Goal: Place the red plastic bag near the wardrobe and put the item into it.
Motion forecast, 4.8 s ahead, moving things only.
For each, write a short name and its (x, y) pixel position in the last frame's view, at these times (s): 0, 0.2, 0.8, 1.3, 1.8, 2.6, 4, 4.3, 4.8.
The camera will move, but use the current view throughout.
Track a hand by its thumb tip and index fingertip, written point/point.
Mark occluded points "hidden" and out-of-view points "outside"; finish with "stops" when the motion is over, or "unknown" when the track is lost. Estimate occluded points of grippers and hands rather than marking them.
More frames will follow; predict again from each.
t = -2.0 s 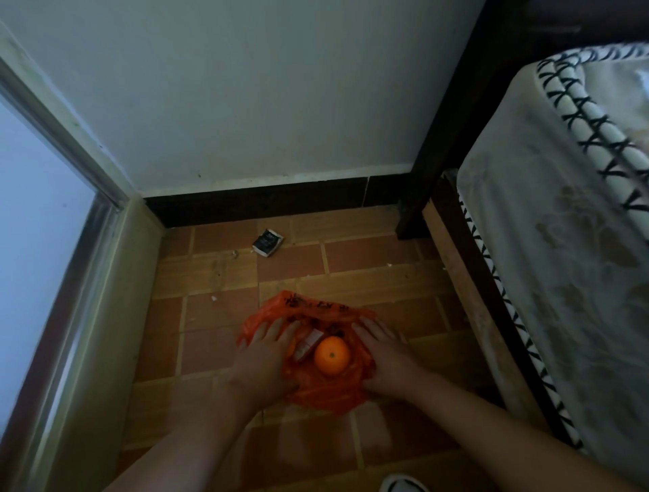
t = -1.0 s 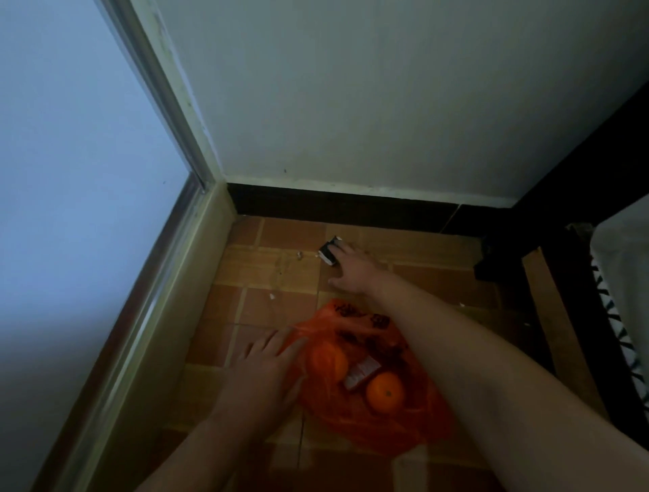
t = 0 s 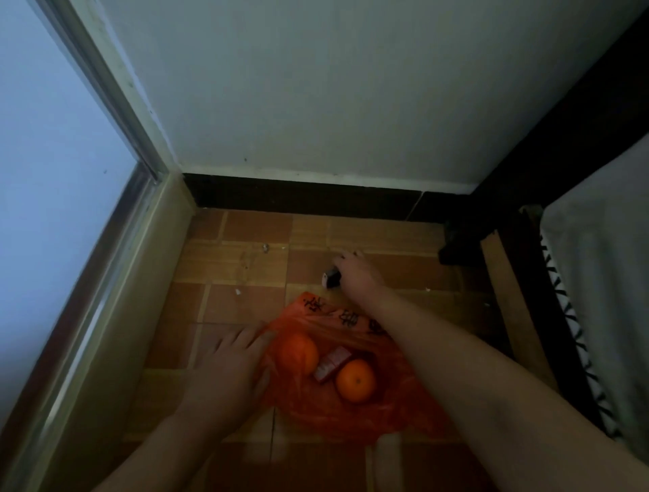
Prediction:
red plastic bag: (345, 373) (352, 375) (349, 374) (345, 380) (339, 378) (325, 362) (351, 335) (355, 335) hidden
small black box: (333, 277) (340, 273) (335, 383) (325, 398) (325, 398) hidden hidden hidden hidden
left hand: (270, 371)/(275, 336) (272, 366)/(281, 333) (267, 375)/(297, 339) (287, 371)/(309, 346) (271, 367)/(253, 336) (292, 287)/(295, 278) (311, 263)/(311, 261) (296, 273)/(293, 269) unknown
right hand: (343, 273)/(336, 269) (354, 274)/(347, 265) (346, 391)/(338, 375) (382, 390)/(374, 369) (425, 386)/(413, 355) (361, 289)/(357, 283) (406, 271)/(398, 249) (427, 263)/(419, 253) unknown

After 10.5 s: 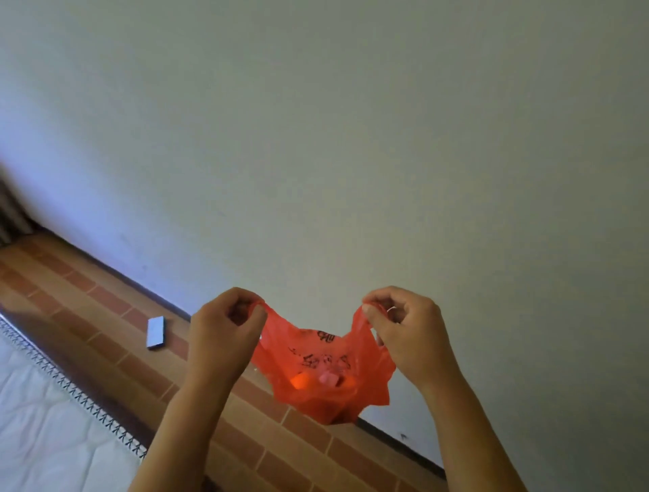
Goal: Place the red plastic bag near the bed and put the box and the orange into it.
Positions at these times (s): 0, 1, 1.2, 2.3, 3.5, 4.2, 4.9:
red plastic bag: (322, 371) (197, 223) (173, 213) (80, 227) (128, 323) (148, 347) (162, 361)
small black box: hidden hidden hidden (84, 223) (128, 322) hidden hidden
left hand: (257, 312)/(267, 305) (139, 203)/(144, 192) (117, 205)/(122, 195) (30, 238)/(32, 230) (104, 335)/(105, 332) (128, 346)/(126, 333) (146, 364)/(145, 358)
right hand: (367, 305)/(364, 303) (209, 179)/(205, 177) (188, 178)/(184, 177) (97, 205)/(91, 205) (137, 307)/(136, 308) (142, 337)/(135, 331) (172, 360)/(159, 362)

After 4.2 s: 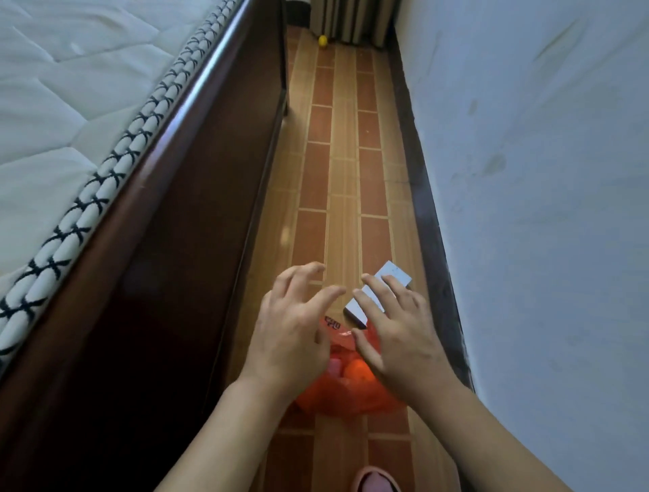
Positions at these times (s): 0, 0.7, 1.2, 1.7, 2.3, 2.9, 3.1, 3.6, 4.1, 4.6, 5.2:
red plastic bag: (343, 377) (337, 396) (352, 398) (333, 374) (328, 373) (351, 374) (350, 373) (340, 371) (318, 372) (325, 376) (328, 380)
white rectangular box: (378, 293) (378, 293) (378, 293) (378, 293) (378, 293) (378, 293) (376, 294) (395, 287) (368, 367) (317, 368) (322, 377)
left hand: (313, 324)/(340, 290) (311, 368)/(322, 344) (357, 394)/(359, 378) (302, 380)/(304, 352) (301, 378)/(301, 368) (328, 361)/(321, 345) (326, 358)/(322, 342) (305, 370)/(315, 345) (290, 367)/(295, 369) (302, 377)/(287, 375) (319, 359)/(299, 364)
right hand: (357, 328)/(359, 295) (353, 415)/(332, 389) (364, 358)/(354, 334) (378, 354)/(368, 327) (368, 410)/(374, 337) (389, 309)/(380, 291) (382, 311)/(365, 281) (387, 310)/(385, 265) (360, 391)/(351, 334) (322, 366)/(326, 338) (346, 393)/(362, 365)

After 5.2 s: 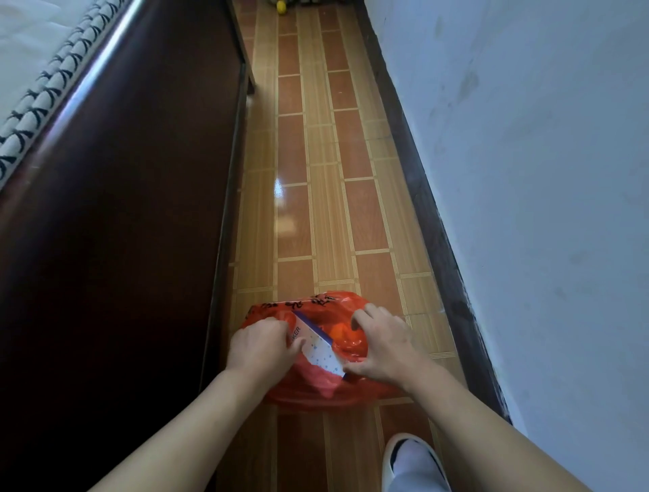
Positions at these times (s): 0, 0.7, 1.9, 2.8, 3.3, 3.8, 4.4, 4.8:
red plastic bag: (319, 352) (311, 336) hidden hidden hidden hidden hidden hidden
left hand: (306, 332)/(287, 340) (275, 299)/(278, 290) unknown
right hand: (339, 362)/(354, 331) (340, 291)/(340, 292) unknown

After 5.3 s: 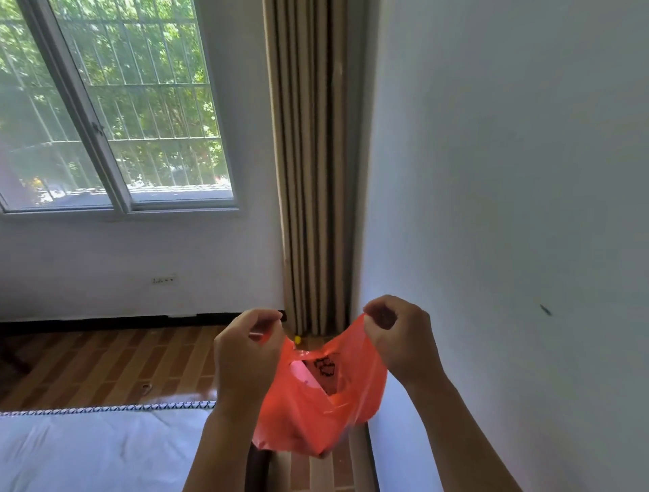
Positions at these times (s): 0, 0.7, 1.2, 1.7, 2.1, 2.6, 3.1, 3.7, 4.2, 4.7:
red plastic bag: (319, 394) (295, 326) (275, 266) (268, 268) (283, 241) (258, 244) (254, 260) (249, 269) (264, 300) (276, 321)
white rectangular box: (307, 377) (286, 315) (271, 263) (276, 247) (279, 237) (254, 245) (252, 260) (249, 270) (266, 301) (277, 322)
left hand: (275, 326)/(281, 318) (269, 264)/(273, 258) (252, 239)/(254, 234) (249, 230)/(251, 226) (258, 227)/(261, 221) (240, 242)/(242, 235) (236, 260)/(237, 255) (236, 278)/(237, 272) (253, 311)/(255, 303) (265, 324)/(267, 321)
right hand: (369, 318)/(364, 312) (342, 260)/(338, 254) (315, 232)/(310, 228) (299, 225)/(295, 221) (295, 218)/(293, 215) (279, 236)/(276, 233) (270, 248)/(267, 245) (266, 266)/(263, 262) (277, 297)/(274, 296) (289, 320)/(286, 318)

